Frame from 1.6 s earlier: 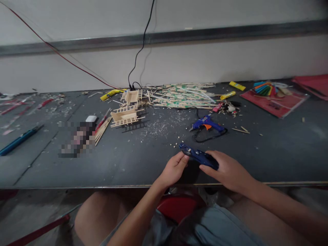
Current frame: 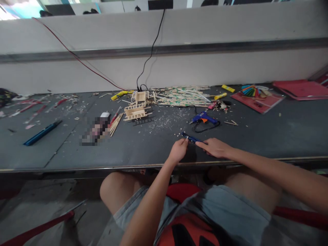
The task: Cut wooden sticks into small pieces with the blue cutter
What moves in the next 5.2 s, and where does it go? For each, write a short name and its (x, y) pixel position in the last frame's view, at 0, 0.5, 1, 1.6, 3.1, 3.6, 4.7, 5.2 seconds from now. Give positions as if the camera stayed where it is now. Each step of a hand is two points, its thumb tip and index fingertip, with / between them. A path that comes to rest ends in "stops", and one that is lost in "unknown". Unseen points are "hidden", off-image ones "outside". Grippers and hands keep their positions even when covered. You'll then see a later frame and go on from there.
blue cutter: (195, 140) (198, 139) (216, 136) (232, 127) (229, 130) stops
short wooden stick: (185, 139) (185, 138) (182, 128) (179, 118) (174, 118) (171, 117) (170, 116) (166, 116)
left hand: (188, 139)/(190, 145) (187, 139)/(189, 144) (186, 129)/(185, 135) (181, 118)/(180, 122) (176, 118)/(177, 121) (173, 118)/(175, 120) (171, 117)/(174, 118) (168, 118)/(170, 119)
right hand: (197, 143)/(205, 153) (201, 142)/(208, 150) (217, 141)/(221, 140) (231, 132)/(237, 125) (190, 126)/(188, 127) (186, 118)/(186, 120) (185, 109)/(186, 111) (222, 119)/(226, 114)

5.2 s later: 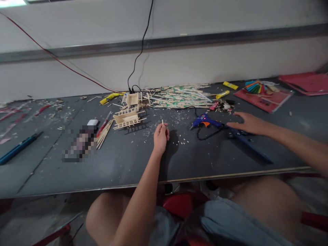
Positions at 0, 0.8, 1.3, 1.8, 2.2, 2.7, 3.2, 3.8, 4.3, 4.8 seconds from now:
blue cutter: (246, 141) (239, 146) (201, 155) (201, 155) (202, 154) (201, 155) (201, 155) (205, 147) (216, 141) (210, 134)
short wooden stick: (162, 123) (178, 147) (186, 151) (183, 150) (182, 145) (177, 152) (187, 152) (166, 146) (181, 151) (139, 131)
left hand: (165, 126)/(167, 126) (182, 150)/(184, 147) (189, 153)/(192, 150) (188, 152)/(190, 150) (183, 151)/(185, 150) (178, 157)/(182, 154) (186, 158)/(190, 149) (171, 151)/(175, 149) (180, 154)/(180, 153) (142, 137)/(143, 138)
right hand: (228, 123)/(232, 116) (238, 153)/(234, 142) (204, 165)/(201, 149) (204, 165)/(201, 149) (205, 163)/(205, 146) (206, 164)/(206, 147) (206, 164)/(204, 147) (207, 157)/(207, 142) (214, 150)/(215, 137) (208, 144)/(212, 130)

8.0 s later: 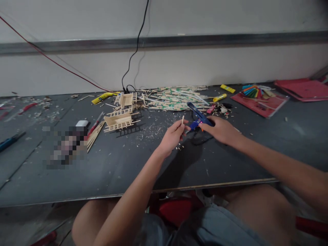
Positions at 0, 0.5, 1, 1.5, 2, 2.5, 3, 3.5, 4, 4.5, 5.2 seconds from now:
blue cutter: (202, 116) (192, 153) (190, 155) (189, 155) (190, 156) (192, 152) (193, 152) (189, 150) (189, 149) (195, 148) (195, 147)
short wooden stick: (183, 120) (180, 153) (178, 155) (178, 156) (178, 157) (179, 154) (179, 153) (177, 150) (178, 149) (180, 150) (156, 111)
left hand: (185, 125)/(189, 123) (184, 155)/(189, 158) (181, 160)/(186, 164) (180, 159)/(184, 168) (180, 160)/(183, 169) (181, 158)/(185, 159) (181, 158)/(184, 159) (180, 156)/(183, 157) (181, 152)/(184, 156) (181, 153)/(184, 157) (157, 116)/(157, 116)
right hand: (200, 124)/(202, 122) (193, 162)/(194, 150) (191, 166)/(193, 154) (190, 165)/(192, 153) (190, 166)/(193, 153) (192, 161)/(195, 152) (191, 160)/(197, 156) (189, 156)/(200, 162) (190, 153)/(203, 164) (195, 152)/(207, 162) (197, 150)/(207, 162)

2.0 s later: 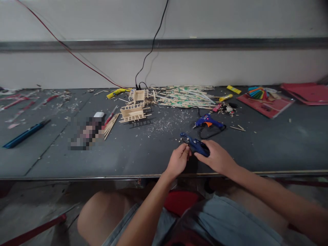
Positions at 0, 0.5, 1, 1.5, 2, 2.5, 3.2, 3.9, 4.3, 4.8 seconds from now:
blue cutter: (197, 146) (199, 143) (200, 142) (197, 140) (196, 140) (201, 140) (202, 138) (202, 136) (204, 136) (204, 138)
short wooden stick: (187, 145) (187, 142) (187, 141) (186, 139) (187, 139) (188, 140) (165, 106) (166, 103) (171, 113) (173, 131)
left hand: (189, 147)/(190, 155) (189, 146)/(192, 147) (189, 145)/(192, 147) (188, 143)/(191, 146) (189, 141)/(191, 146) (189, 142)/(191, 146) (166, 111)/(166, 111) (167, 106)/(166, 107) (171, 117)/(169, 119) (176, 134)/(177, 135)
right hand: (197, 154)/(199, 144) (199, 149)/(201, 143) (198, 148)/(203, 146) (196, 145)/(206, 152) (197, 142)/(208, 154) (202, 142)/(211, 153) (204, 141)/(212, 152) stops

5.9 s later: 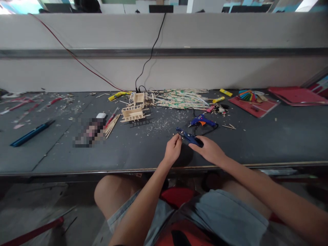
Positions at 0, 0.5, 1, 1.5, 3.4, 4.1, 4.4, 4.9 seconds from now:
blue cutter: (191, 138) (191, 139) (190, 138) (190, 136) (191, 141) (197, 141) (198, 140) (199, 138)
short wooden stick: (180, 136) (180, 137) (181, 136) (180, 135) (180, 141) (160, 115) (155, 104) (156, 102)
left hand: (181, 137)/(184, 141) (181, 138)/(183, 144) (180, 138)/(184, 140) (180, 138)/(184, 139) (181, 142)/(184, 148) (162, 119)/(162, 120) (157, 109)/(157, 108) (159, 105)/(157, 106)
right hand: (191, 144)/(193, 140) (190, 144)/(193, 140) (190, 143)/(194, 141) (190, 141)/(194, 142) (193, 144)/(203, 156) (201, 142)/(209, 153) (201, 140)/(208, 152) (201, 139)/(210, 151)

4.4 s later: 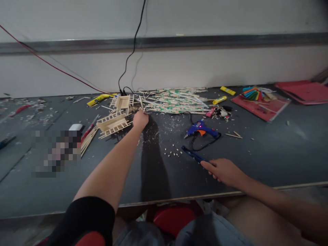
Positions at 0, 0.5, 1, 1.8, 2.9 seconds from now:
short wooden stick: (143, 110) (145, 107) (156, 122) (168, 148) (162, 145)
left hand: (147, 116)/(146, 115) (149, 110)/(147, 111) (159, 126)/(158, 128) (169, 152)/(167, 153) (164, 150)/(166, 147)

